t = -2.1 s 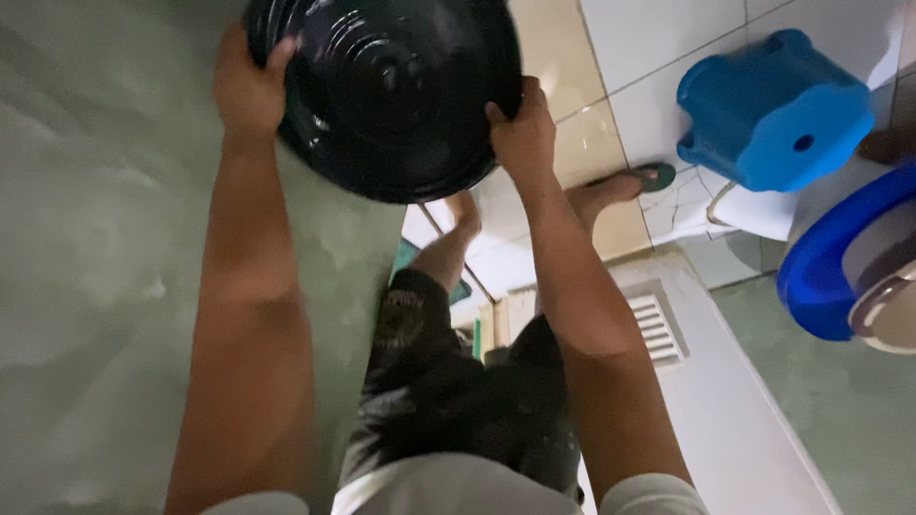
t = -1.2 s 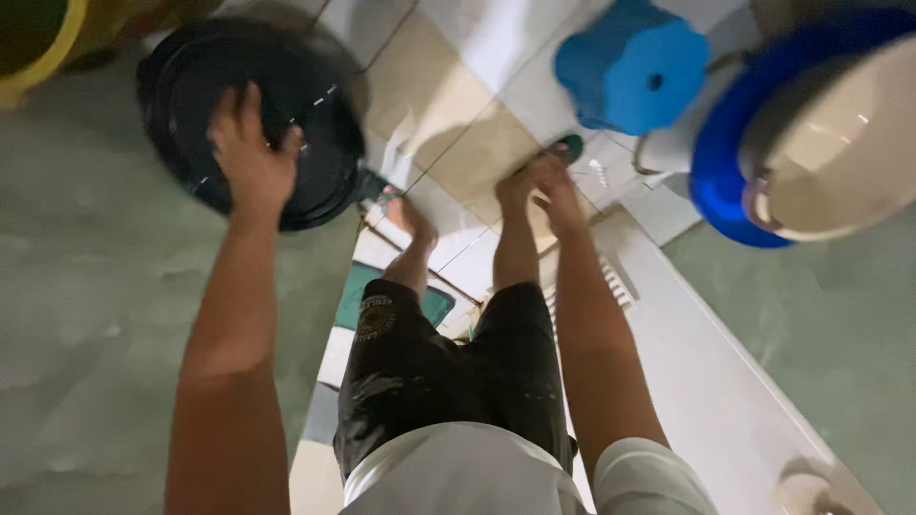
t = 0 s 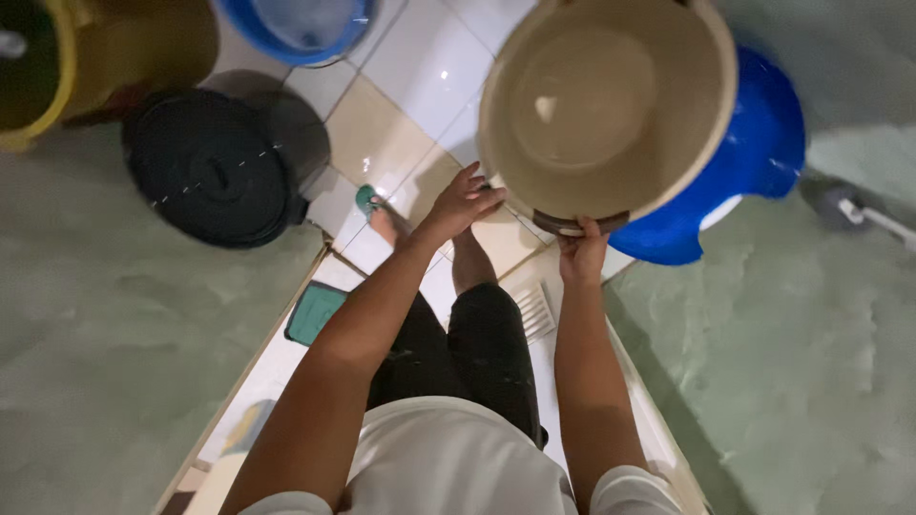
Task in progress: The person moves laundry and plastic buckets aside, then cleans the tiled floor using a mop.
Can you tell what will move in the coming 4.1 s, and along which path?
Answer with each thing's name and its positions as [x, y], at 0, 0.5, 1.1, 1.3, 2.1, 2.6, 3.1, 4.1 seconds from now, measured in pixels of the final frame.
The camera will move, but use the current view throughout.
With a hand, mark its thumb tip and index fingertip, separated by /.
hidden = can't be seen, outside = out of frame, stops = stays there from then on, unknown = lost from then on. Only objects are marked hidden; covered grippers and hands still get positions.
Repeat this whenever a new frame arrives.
beige plastic basin: [604, 109] [293, 144] [197, 182] [179, 185] [162, 193] stops
light blue plastic stool: [543, 115] [543, 115] [543, 115] [543, 115] [545, 129] [527, 124] [486, 75] [141, 190]
left hand: [499, 189]/[477, 165] [286, 237]/[281, 230] [229, 262]/[254, 259] [246, 255]/[297, 263] [491, 123]/[466, 91] [477, 104]/[451, 77] [401, 70]/[369, 37] [123, 270]/[132, 261]
right hand: [585, 217]/[589, 209] [364, 202]/[376, 182] [377, 208]/[386, 188] [443, 210]/[448, 187] [533, 149]/[555, 128] [521, 120]/[533, 120] [506, 156]/[510, 158] [228, 172]/[222, 145]

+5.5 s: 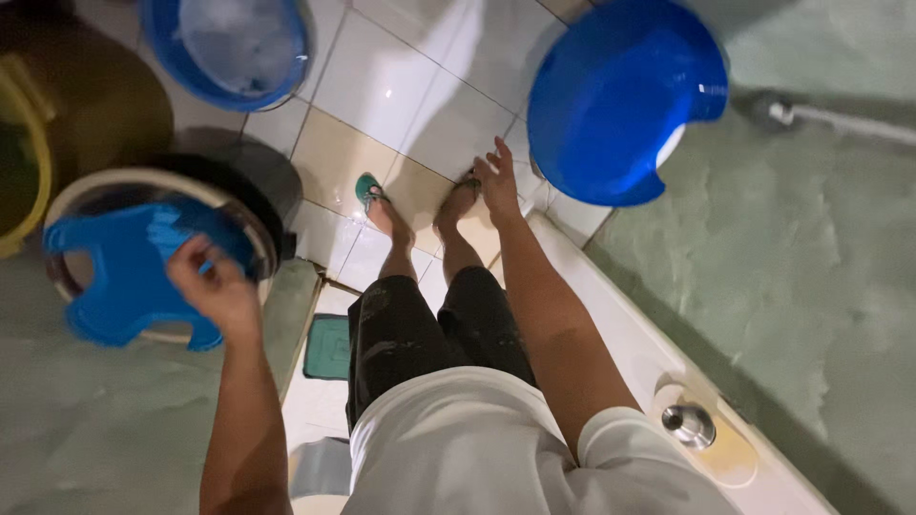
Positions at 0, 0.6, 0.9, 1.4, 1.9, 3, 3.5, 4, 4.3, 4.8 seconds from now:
dark blue notched washer lid: [623, 100] [623, 100] [621, 122] [654, 103] [614, 138] [427, 155] [182, 263] [100, 309] stops
left hand: [217, 262]/[199, 247] [525, 182]/[523, 154] [497, 179]/[493, 160] [505, 195]/[501, 190] [465, 251]/[460, 224] [381, 287]/[371, 261] [289, 338]/[263, 321] [276, 338]/[244, 331] [282, 305]/[247, 304] [280, 304]/[255, 308]
right hand: [480, 159]/[498, 137] [551, 189]/[543, 193] [564, 176]/[545, 173] [611, 183]/[602, 175] [652, 163]/[647, 150] [577, 151]/[572, 105] [339, 173]/[327, 142] [234, 181]/[211, 151] [229, 185]/[207, 135] [215, 179]/[197, 144]

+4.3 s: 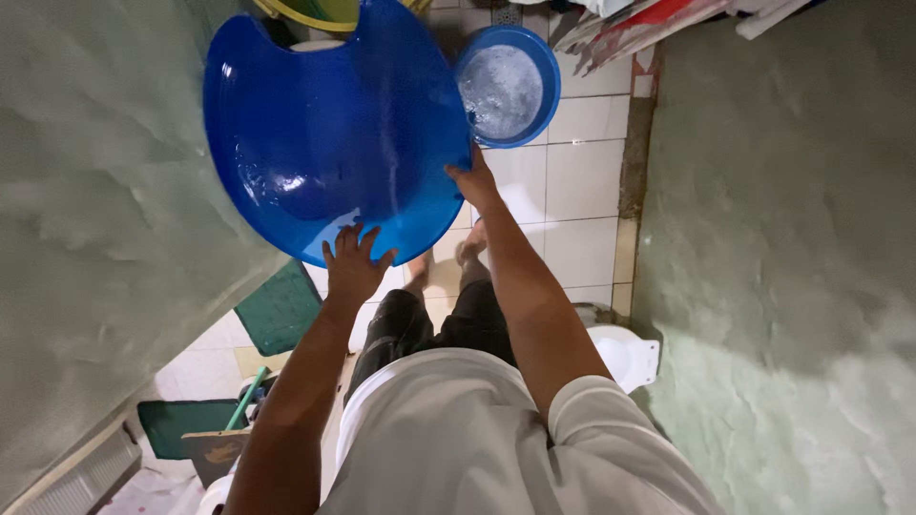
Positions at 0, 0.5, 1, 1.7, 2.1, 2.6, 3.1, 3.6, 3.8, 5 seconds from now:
dark blue notched washer lid: [338, 140] [343, 145] [348, 141] [283, 291] [264, 421] outside [332, 509] [244, 450] [212, 484] outside
left hand: [395, 256]/[376, 229] [387, 250]/[364, 230] [402, 282]/[379, 249] [402, 330]/[368, 319] [329, 366]/[306, 361] [364, 464]/[357, 468] [290, 486]/[252, 496] [379, 387]/[408, 348] [350, 411]/[361, 362] outside
right hand: [448, 167]/[471, 135] [454, 161]/[466, 135] [476, 131]/[479, 106] [413, 115]/outside [454, 195]/[448, 154] [425, 450]/[322, 459] [369, 414]/[343, 390] [313, 465]/[300, 448] [299, 486]/[280, 464] outside

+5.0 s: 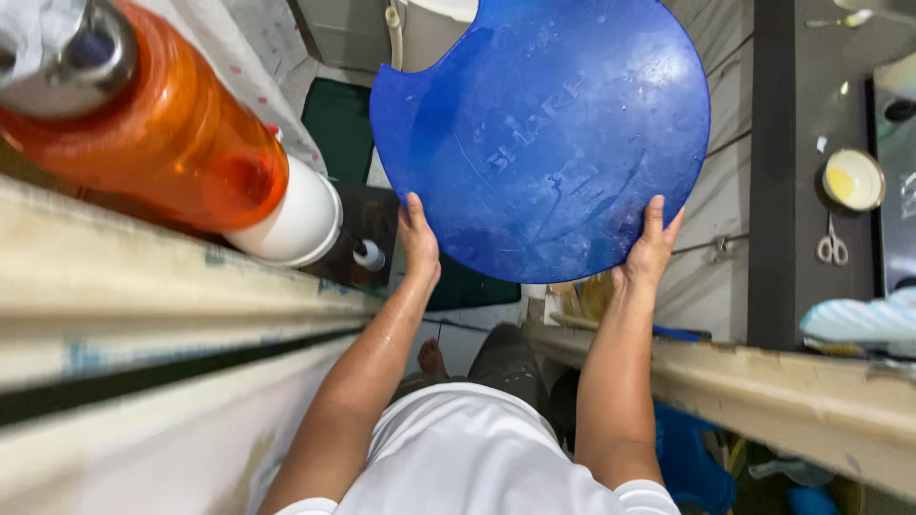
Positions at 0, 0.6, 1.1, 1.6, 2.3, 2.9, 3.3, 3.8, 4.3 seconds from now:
dark blue notched washer lid: [544, 132] outside outside outside outside outside outside outside outside
left hand: [409, 195]/[417, 191] [481, 88]/[465, 92] [490, 43]/[476, 56] [483, 5]/[470, 21] outside/[447, 20] [475, 0]/[454, 14] [478, 9]/[444, 28] [458, 96]/[417, 117] [462, 252]/[449, 304]
right hand: [659, 197]/[671, 181] outside outside outside outside outside outside [441, 34]/[407, 9] [451, 212]/[414, 229]

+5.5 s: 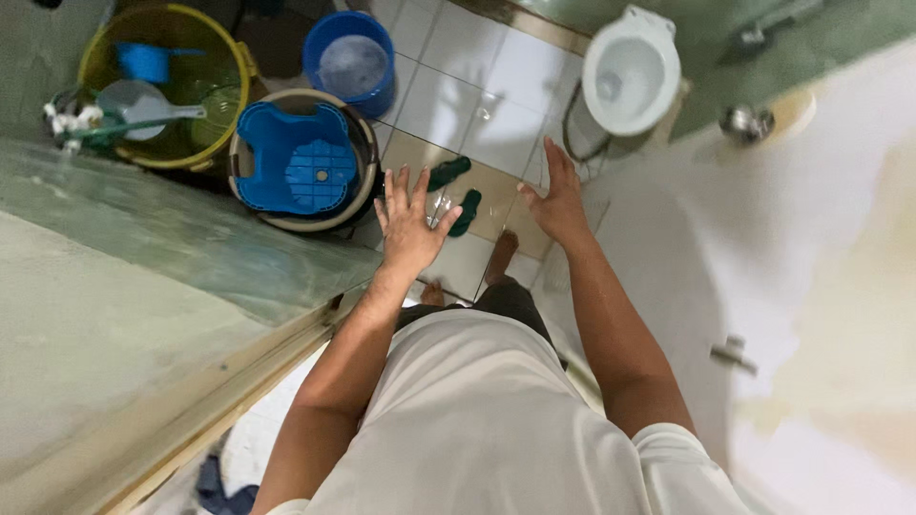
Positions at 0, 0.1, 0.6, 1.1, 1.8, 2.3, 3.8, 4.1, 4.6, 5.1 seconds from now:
left hand: [460, 214]/[425, 169] [458, 195]/[423, 155] [491, 124]/[450, 90] [480, 90]/[441, 56] [395, 55]/[345, 19] [363, 10]/outside outside outside outside outside
right hand: [522, 190]/[549, 137] [526, 164]/[549, 112] [557, 65]/[573, 12] [561, 45]/[569, 4] outside outside outside outside outside outside

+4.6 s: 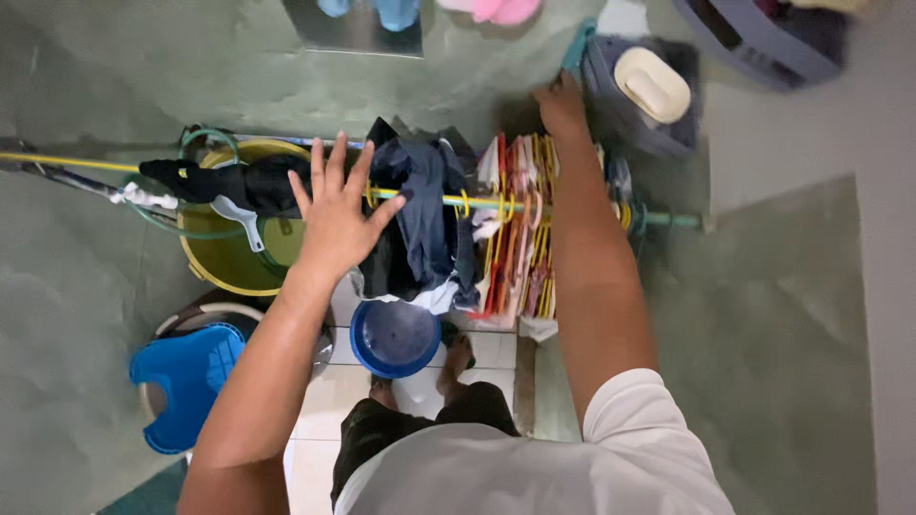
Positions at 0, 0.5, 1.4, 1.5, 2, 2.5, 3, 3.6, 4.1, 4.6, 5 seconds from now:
mop with teal grip and head: [572, 64] [563, 73] [396, 109] [392, 111] [365, 129] [341, 147] [326, 214] [325, 233] [306, 242] [299, 273] [289, 358]
left hand: [403, 204]/[368, 144] [329, 221]/[311, 192] [365, 219]/[363, 202] [375, 211]/[379, 194] [402, 209]/[417, 207] [409, 214]/[415, 202] [348, 201]/[338, 190] [345, 210]/[331, 208] [318, 235]/[303, 230] [308, 273]/[298, 272] [305, 336]/[305, 335]
right hand: [537, 85]/[557, 65] [539, 58]/[559, 54] [395, 71]/[404, 62] [388, 74]/[399, 65] [365, 69]/[380, 68] [340, 108]/[347, 105] [301, 149]/[337, 154] [329, 202]/[325, 158] [308, 201]/[296, 153] [358, 329]/[349, 298] [330, 372]/[316, 334]

